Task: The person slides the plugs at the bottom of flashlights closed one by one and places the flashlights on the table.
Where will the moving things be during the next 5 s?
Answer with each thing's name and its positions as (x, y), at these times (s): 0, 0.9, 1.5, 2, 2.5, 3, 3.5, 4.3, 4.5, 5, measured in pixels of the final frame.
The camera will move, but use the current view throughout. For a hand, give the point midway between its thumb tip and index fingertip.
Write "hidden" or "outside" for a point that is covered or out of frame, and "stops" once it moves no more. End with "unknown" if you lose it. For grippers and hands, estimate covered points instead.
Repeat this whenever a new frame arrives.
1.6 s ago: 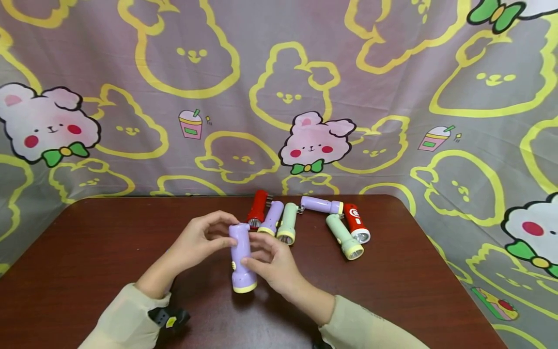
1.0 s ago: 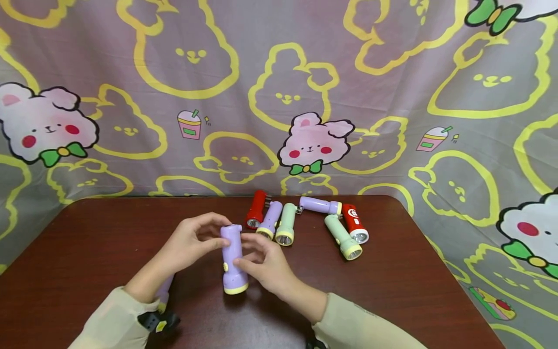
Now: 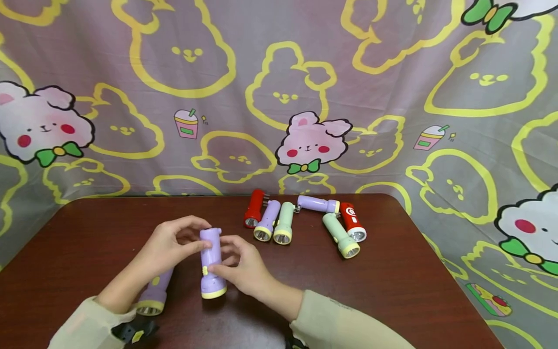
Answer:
purple flashlight with yellow rim: (212, 263) (200, 273) (191, 278) (189, 275) (186, 276) (182, 279) stops
left hand: (210, 237) (171, 246) (164, 259) (164, 262) (165, 263) (165, 263) (163, 263) (162, 263) (163, 264) (172, 261)
right hand: (211, 257) (199, 265) (192, 269) (190, 259) (187, 261) (185, 264) (184, 266) (186, 265) stops

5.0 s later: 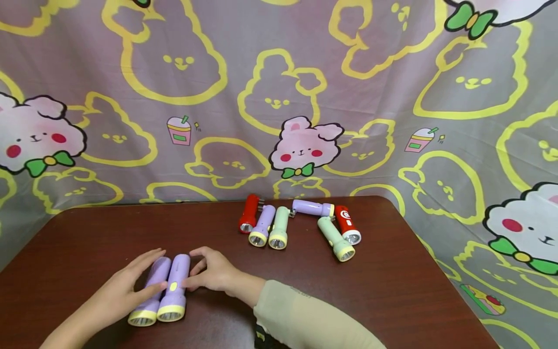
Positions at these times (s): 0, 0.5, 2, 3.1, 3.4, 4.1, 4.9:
left hand: (166, 268) (174, 276) (178, 282) stops
right hand: (184, 271) (197, 268) (266, 256) (321, 240) (324, 237) (328, 232) (327, 233)

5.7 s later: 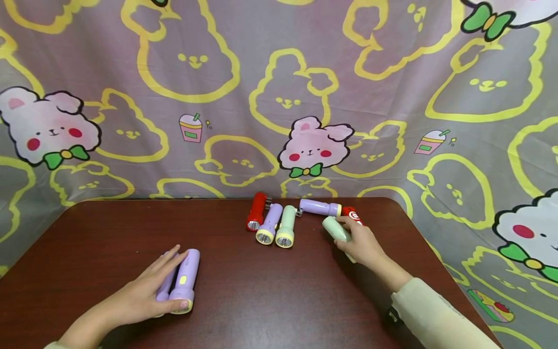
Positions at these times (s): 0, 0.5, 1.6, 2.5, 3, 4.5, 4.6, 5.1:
mint green flashlight with yellow rim: (340, 238) (343, 238) (325, 244) (305, 250) (294, 257) (266, 259) (266, 260) (264, 264)
right hand: (336, 231) (338, 231) (319, 237) (298, 243) (287, 249) (258, 255) stops

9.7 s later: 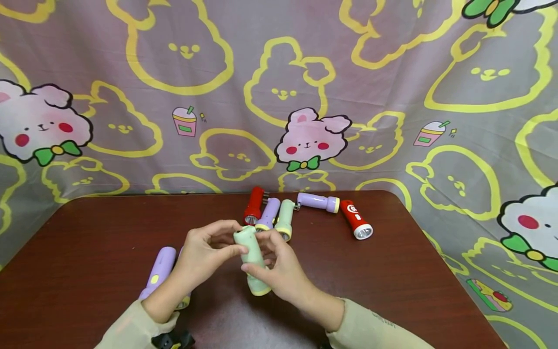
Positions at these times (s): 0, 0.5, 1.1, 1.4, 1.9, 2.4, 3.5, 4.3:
mint green flashlight with yellow rim: (252, 260) (251, 259) (250, 259) (252, 260) (253, 261) (254, 261) (241, 267) (224, 275)
left hand: (243, 241) (243, 241) (239, 240) (227, 242) (202, 243) (195, 256) (195, 269) (195, 270)
right hand: (245, 252) (244, 252) (244, 253) (246, 253) (248, 252) (249, 253) (238, 251) (218, 257)

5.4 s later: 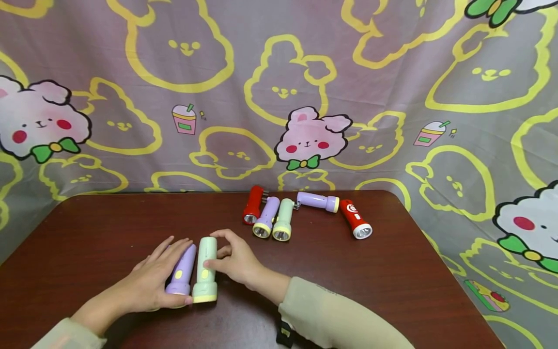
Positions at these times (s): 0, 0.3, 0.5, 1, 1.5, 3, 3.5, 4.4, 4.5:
left hand: (193, 269) (193, 269) (193, 269) (193, 270) (193, 270) (203, 271) (205, 273) stops
right hand: (205, 251) (205, 252) (207, 253) (206, 256) (207, 257) (221, 260) (243, 262) (311, 243) (318, 242)

